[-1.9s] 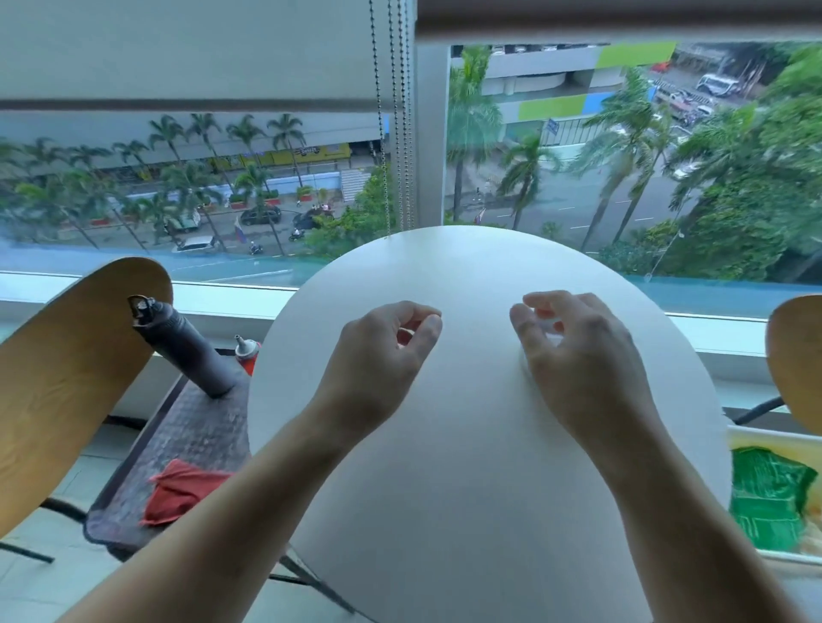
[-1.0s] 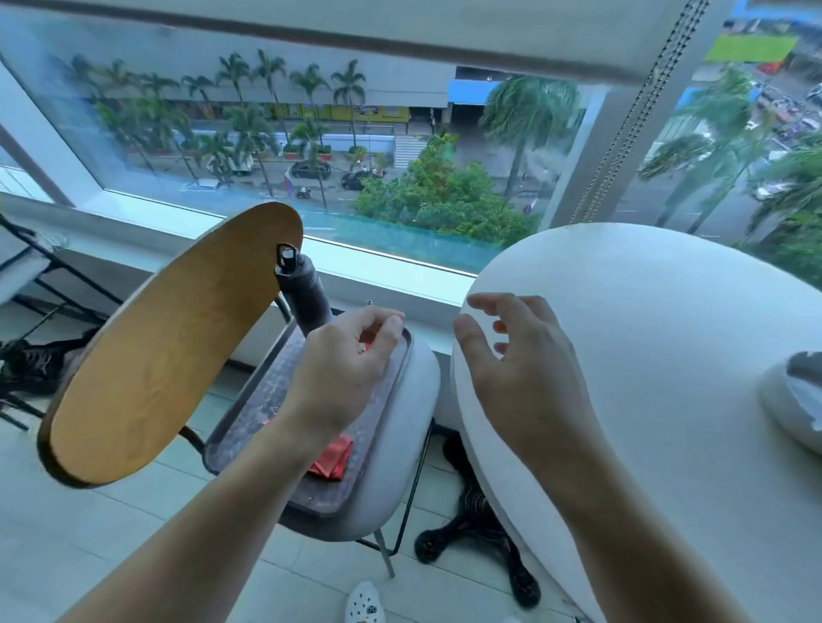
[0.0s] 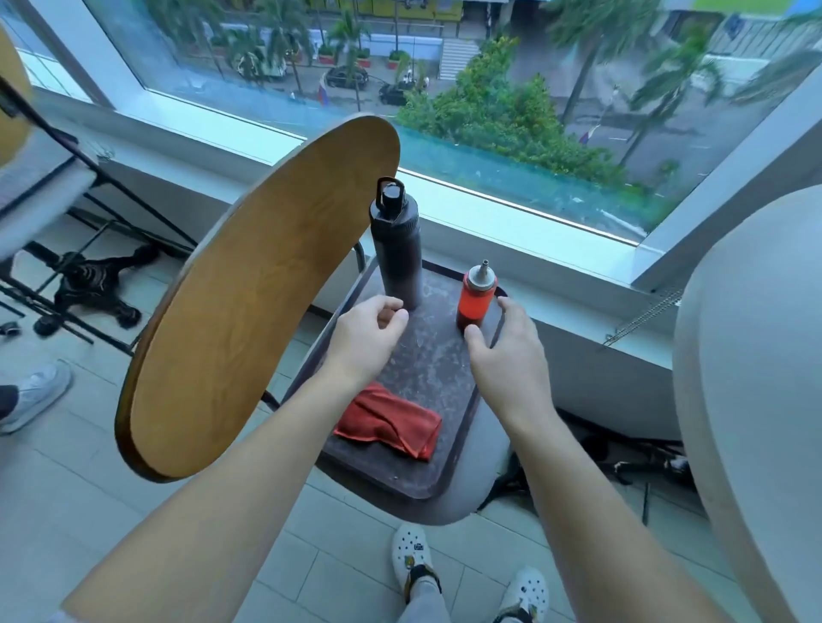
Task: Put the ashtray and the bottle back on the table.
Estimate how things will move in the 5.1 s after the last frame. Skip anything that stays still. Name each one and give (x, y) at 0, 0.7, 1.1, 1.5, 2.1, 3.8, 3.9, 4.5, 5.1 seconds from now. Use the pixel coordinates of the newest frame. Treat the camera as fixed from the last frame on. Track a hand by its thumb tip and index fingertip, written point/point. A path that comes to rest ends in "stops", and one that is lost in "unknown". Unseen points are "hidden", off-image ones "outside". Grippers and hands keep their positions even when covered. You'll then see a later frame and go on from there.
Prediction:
black water bottle: (398, 251) (397, 248) (396, 247) (397, 247) (393, 254) hidden hidden outside outside
red squeeze bottle: (475, 299) (475, 299) (478, 290) (477, 293) (471, 287) hidden hidden outside outside
left hand: (402, 310)/(402, 305) (424, 280)/(382, 243) (428, 273)/(387, 240) (427, 267)/(390, 238) (423, 276)/(390, 242) unknown
right hand: (475, 322)/(501, 293) (449, 305)/(510, 281) (448, 295)/(493, 271) (456, 296)/(479, 281) (448, 292)/(471, 277) unknown

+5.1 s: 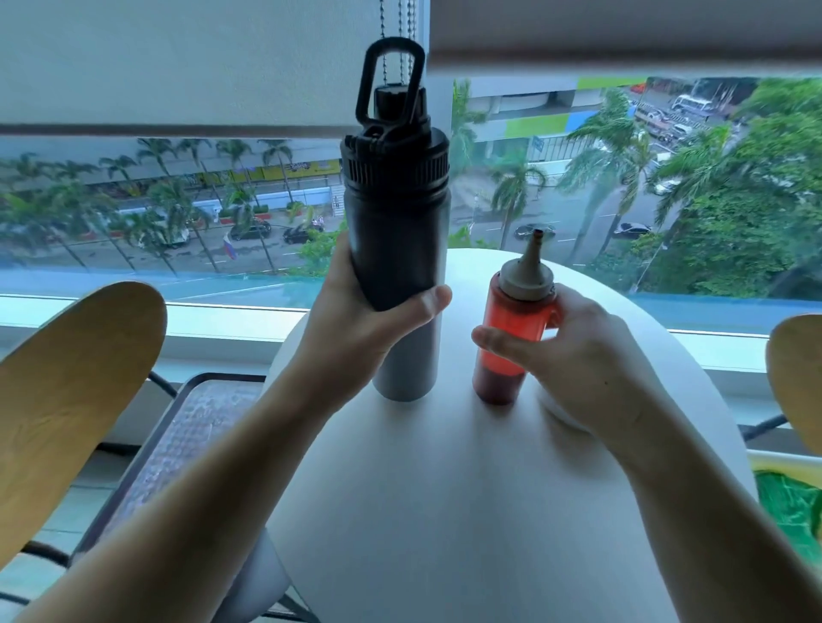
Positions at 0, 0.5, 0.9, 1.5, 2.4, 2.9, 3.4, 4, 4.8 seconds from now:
black water bottle: (399, 251) (399, 266) (400, 269) (398, 276) (394, 245) (401, 180) (408, 174) (412, 177) (412, 182)
red squeeze bottle: (514, 331) (515, 334) (515, 337) (515, 337) (506, 294) (491, 224) (479, 219) stops
left hand: (438, 295)/(400, 244) (439, 306)/(398, 250) (440, 308)/(390, 247) (442, 346)/(393, 301) (433, 308)/(386, 273) (430, 238)/(393, 211) (437, 220)/(400, 197) (440, 221)/(404, 197) (428, 255)/(390, 252)
right hand: (484, 326)/(511, 309) (484, 342)/(515, 312) (496, 366)/(525, 320) (501, 372)/(530, 311) (475, 313)/(497, 283) (464, 237)/(487, 216) (453, 230)/(477, 212) (451, 233)/(474, 216) (564, 276)/(571, 259)

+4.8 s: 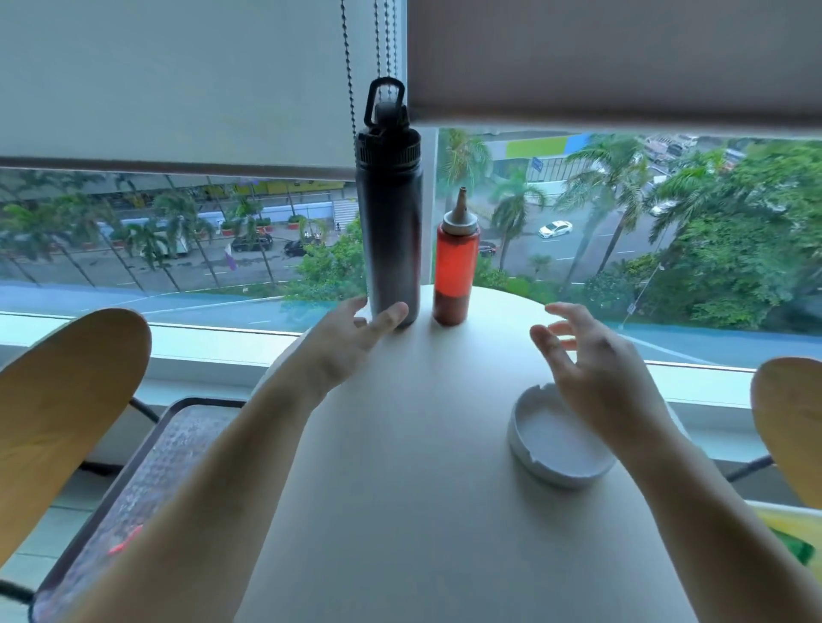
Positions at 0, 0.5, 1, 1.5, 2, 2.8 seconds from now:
white round ashtray: (560, 437) (560, 437) (562, 438) (554, 430) (539, 362) (516, 313)
left hand: (403, 302)/(370, 293) (514, 382)/(494, 374) (533, 407)/(526, 410) (515, 410)/(520, 404) (504, 345)/(505, 344) (480, 331)/(485, 303)
right hand: (537, 328)/(545, 308) (590, 400)/(595, 395) (600, 423)/(613, 440) (603, 426)/(614, 451) (581, 359)/(583, 380) (553, 309)/(547, 326)

